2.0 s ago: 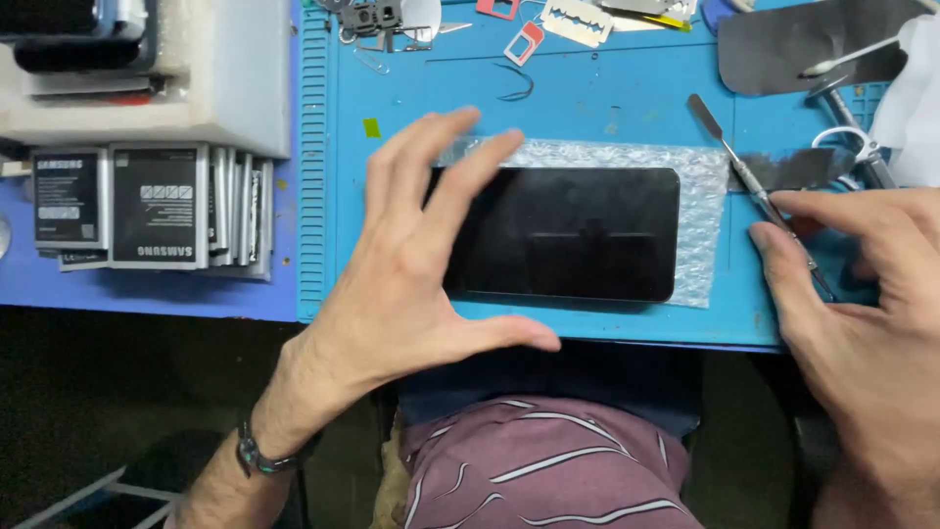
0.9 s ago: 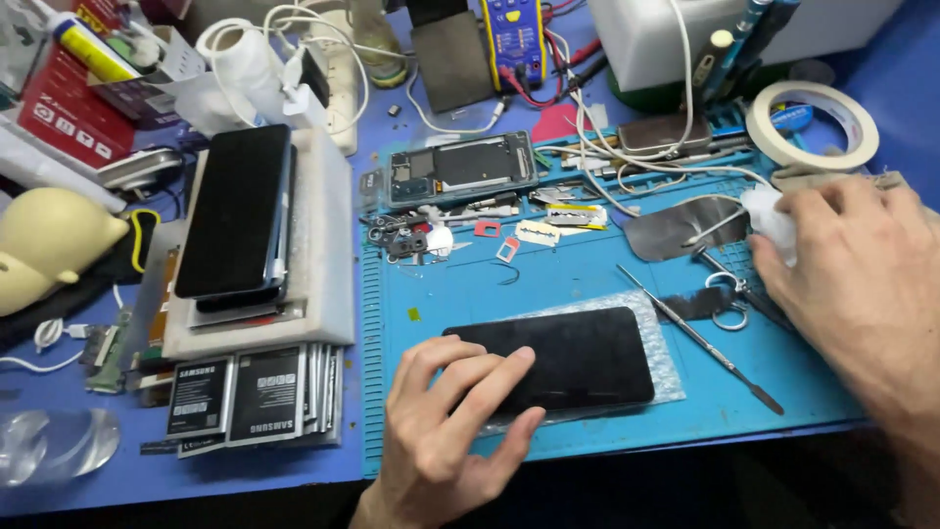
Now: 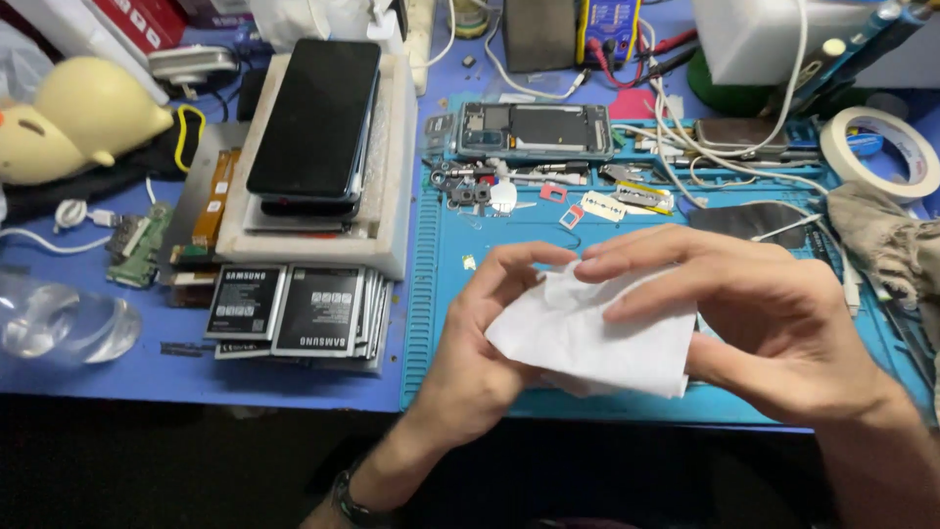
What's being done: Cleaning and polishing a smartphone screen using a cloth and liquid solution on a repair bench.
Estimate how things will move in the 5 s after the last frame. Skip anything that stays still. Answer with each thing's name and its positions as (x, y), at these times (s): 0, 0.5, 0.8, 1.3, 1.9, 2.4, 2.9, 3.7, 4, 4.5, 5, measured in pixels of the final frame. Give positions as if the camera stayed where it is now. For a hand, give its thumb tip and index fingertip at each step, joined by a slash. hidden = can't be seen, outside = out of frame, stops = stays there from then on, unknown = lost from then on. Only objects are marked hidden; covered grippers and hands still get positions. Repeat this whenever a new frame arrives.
white cleaning cloth: (599, 331) (566, 283) (558, 289) (383, 279) outside outside outside (278, 344) (504, 376) (689, 424) (813, 307)
clear spray bottle: (62, 320) (62, 320) (62, 320) (62, 320) (54, 297) (101, 407) outside (54, 299) (54, 299) (54, 299) hidden
left hand: (591, 379)/(568, 259) (505, 310)/(507, 209) (525, 314)/(512, 196) (102, 402)/(116, 305) outside outside outside (186, 358)/(197, 305) (501, 367)/(503, 344) (707, 353)/(703, 307) (618, 338)/(592, 269)
right hand: (665, 339)/(619, 319) (591, 282)/(594, 238) (582, 287)/(580, 240) (414, 90)/(400, 50) outside outside outside (228, 443)/(224, 305) (507, 394)/(462, 334) (690, 407)/(696, 421) (843, 332)/(807, 302)

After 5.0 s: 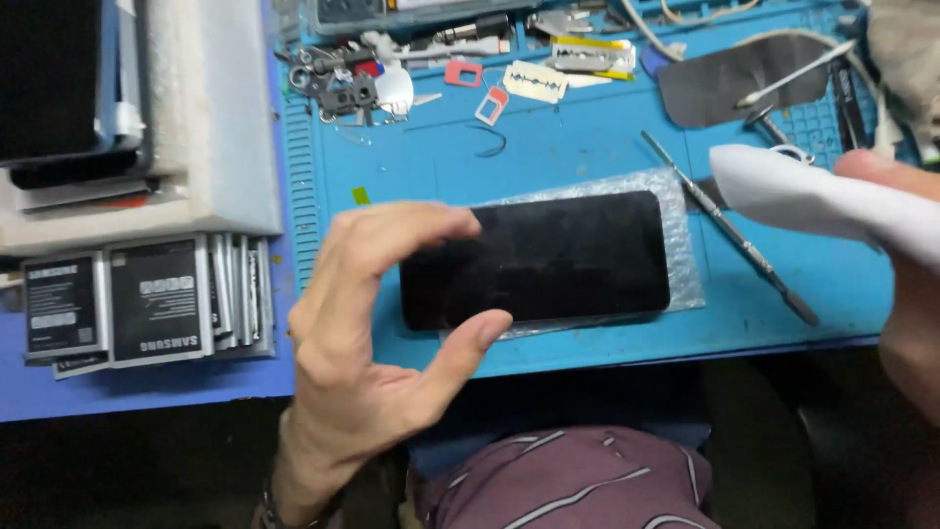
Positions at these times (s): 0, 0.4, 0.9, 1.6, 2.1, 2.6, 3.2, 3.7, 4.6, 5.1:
white cleaning cloth: (815, 198) (633, 307) (646, 264) (609, 230) (637, 255) (579, 310) (535, 315) (487, 287) (427, 323) (411, 315)
black smartphone: (535, 262) (537, 262) (549, 256) (544, 260) (530, 262) (523, 264) (498, 268) (497, 265) (484, 267) (474, 262)
left hand: (514, 316)/(466, 221) (536, 343)/(468, 184) (536, 336)/(451, 176) (539, 341)/(455, 182) (539, 345)/(454, 187) (538, 350)/(448, 187) (492, 354)/(368, 206) (491, 369)/(348, 199) (507, 420)/(340, 202) (508, 412)/(330, 203)
right hand: (852, 237)/(807, 195) (671, 349)/(648, 325) (625, 350)/(654, 282) (625, 318)/(610, 273) (645, 322)/(624, 275) (620, 373)/(590, 309) (578, 371)/(548, 308) (533, 354)/(511, 301) (461, 370)/(435, 319) (435, 358)/(410, 308)

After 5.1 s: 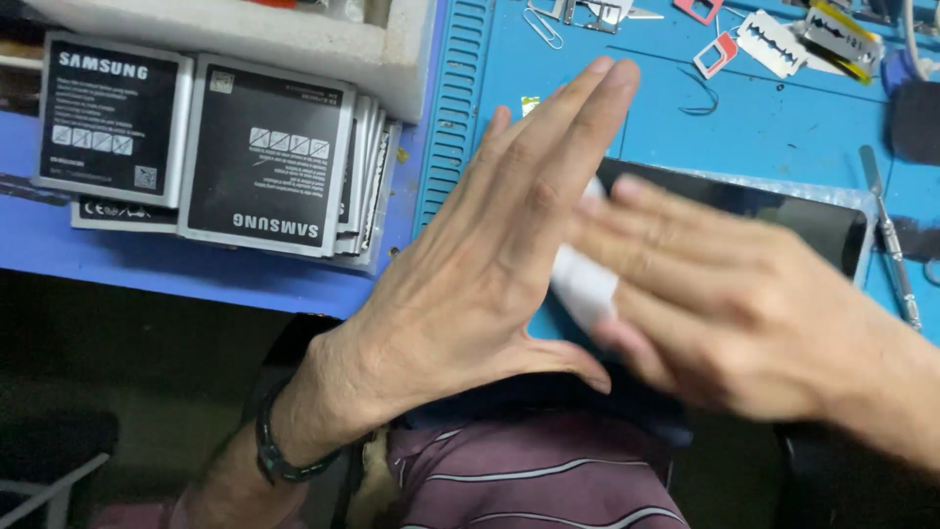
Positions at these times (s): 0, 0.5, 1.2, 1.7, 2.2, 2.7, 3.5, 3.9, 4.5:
white cleaning cloth: (585, 272) (605, 193) (638, 191) (692, 296) (641, 282) (605, 275) (760, 232) (766, 316) (769, 305)
black smartphone: (714, 235) (727, 246) (733, 257) (734, 254) (746, 262) (756, 259) (727, 253) stops
left hand: (641, 403)/(616, 103) (631, 414)/(617, 106) (616, 339)/(607, 108) (619, 363)/(615, 122) (615, 378)/(617, 123) (618, 422)/(632, 121) (611, 313)/(620, 126) (605, 313)/(609, 133) (607, 308)/(608, 134)
right hand: (609, 331)/(583, 263) (620, 273)/(600, 189) (645, 282)/(648, 193) (725, 375)/(719, 306) (678, 348)/(669, 275) (636, 342)/(614, 258) (770, 334)/(742, 262) (820, 395)/(792, 299) (806, 386)/(774, 304)

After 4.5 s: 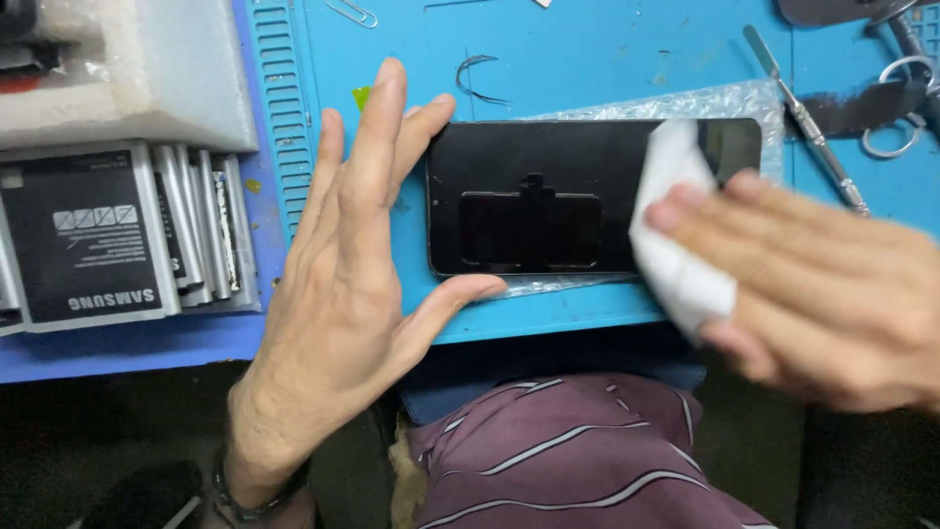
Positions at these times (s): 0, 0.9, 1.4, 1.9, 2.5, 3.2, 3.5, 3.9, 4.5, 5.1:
white cleaning cloth: (676, 232) (607, 197) (727, 175) (621, 258) (739, 249) (761, 147) (757, 241) (725, 271) (751, 154) (721, 215)
right hand: (728, 313)/(684, 229) (651, 287)/(626, 221) (722, 257)/(700, 207) (680, 338)/(648, 263) (773, 315)/(742, 233) (775, 236)/(746, 160) (785, 306)/(751, 218) (744, 345)/(720, 259) (721, 218)/(722, 162) (712, 312)/(697, 239)

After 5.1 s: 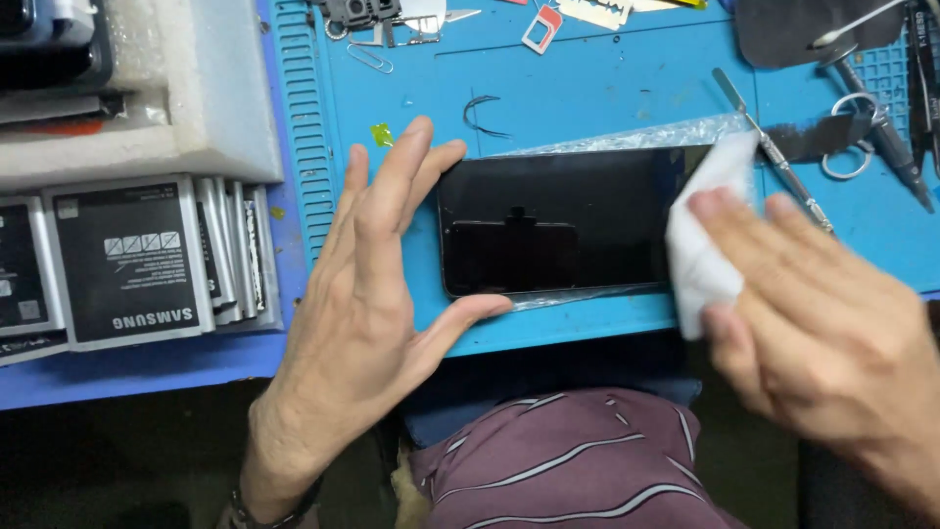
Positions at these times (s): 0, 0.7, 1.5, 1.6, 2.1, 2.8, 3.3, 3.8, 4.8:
white cleaning cloth: (705, 238) (722, 249) (755, 247) (753, 231) (706, 222) (516, 239) (539, 199) (620, 162) (522, 176)
black smartphone: (580, 220) (591, 225) (592, 227) (609, 222) (627, 215) (626, 222) (623, 227) (618, 224) (606, 220)
left hand: (516, 301)/(416, 147) (517, 304)/(419, 145) (540, 328)/(437, 157) (558, 324)/(465, 147) (549, 318)/(467, 134) (545, 313)/(480, 140) (555, 319)/(472, 139) (574, 326)/(461, 122) (568, 322)/(466, 123)
right hand: (702, 323)/(685, 259) (731, 339)/(704, 286) (769, 316)/(743, 249) (767, 309)/(747, 241) (714, 295)/(700, 236) (552, 306)/(550, 259) (566, 263)/(562, 211) (609, 220)/(609, 157) (540, 252)/(521, 186)

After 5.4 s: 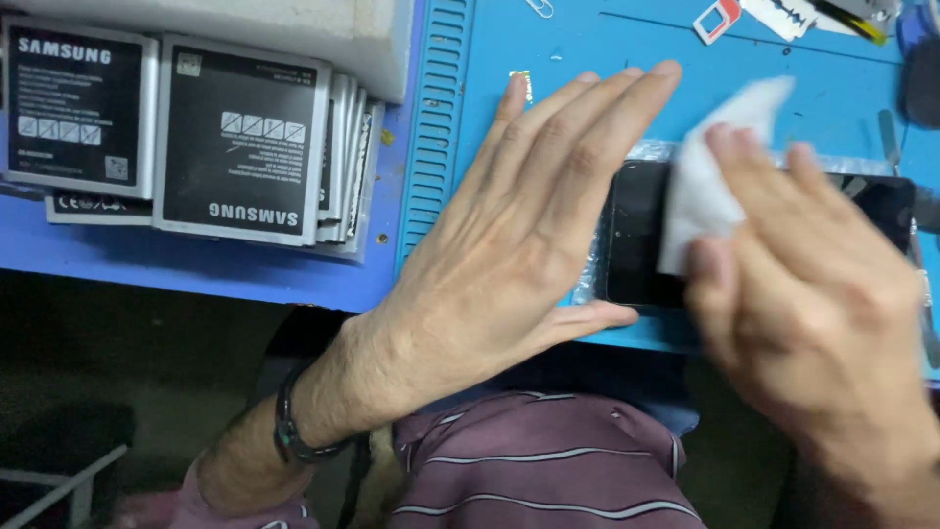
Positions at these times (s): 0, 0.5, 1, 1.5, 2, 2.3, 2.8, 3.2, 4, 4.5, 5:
white cleaning cloth: (711, 176) (707, 219) (656, 225) (638, 260) (897, 207) (678, 185) (817, 200) (937, 242) outside (789, 266) (831, 267)
black smartphone: (759, 240) (779, 241) (777, 240) (792, 239) (777, 245) (812, 243) (850, 263) (864, 280) (862, 279) (861, 283) (819, 253)
left hand: (638, 340)/(657, 96) (646, 327)/(657, 104) (622, 324)/(650, 105) (654, 334)/(661, 112) (646, 329)/(660, 120) (655, 306)/(670, 112) (682, 338)/(718, 99) (684, 343)/(729, 103) (690, 347)/(729, 112) (687, 347)/(735, 121) (663, 328)/(703, 108)
right hand: (695, 261)/(685, 195) (710, 289)/(693, 230) (655, 287)/(651, 236) (645, 335)/(640, 261) (876, 266)/(880, 207) (679, 268)/(682, 215) (779, 278)/(790, 236) (892, 303)/(908, 266) (841, 346)/(918, 239) (694, 405)/(790, 292) (738, 392)/(812, 283)

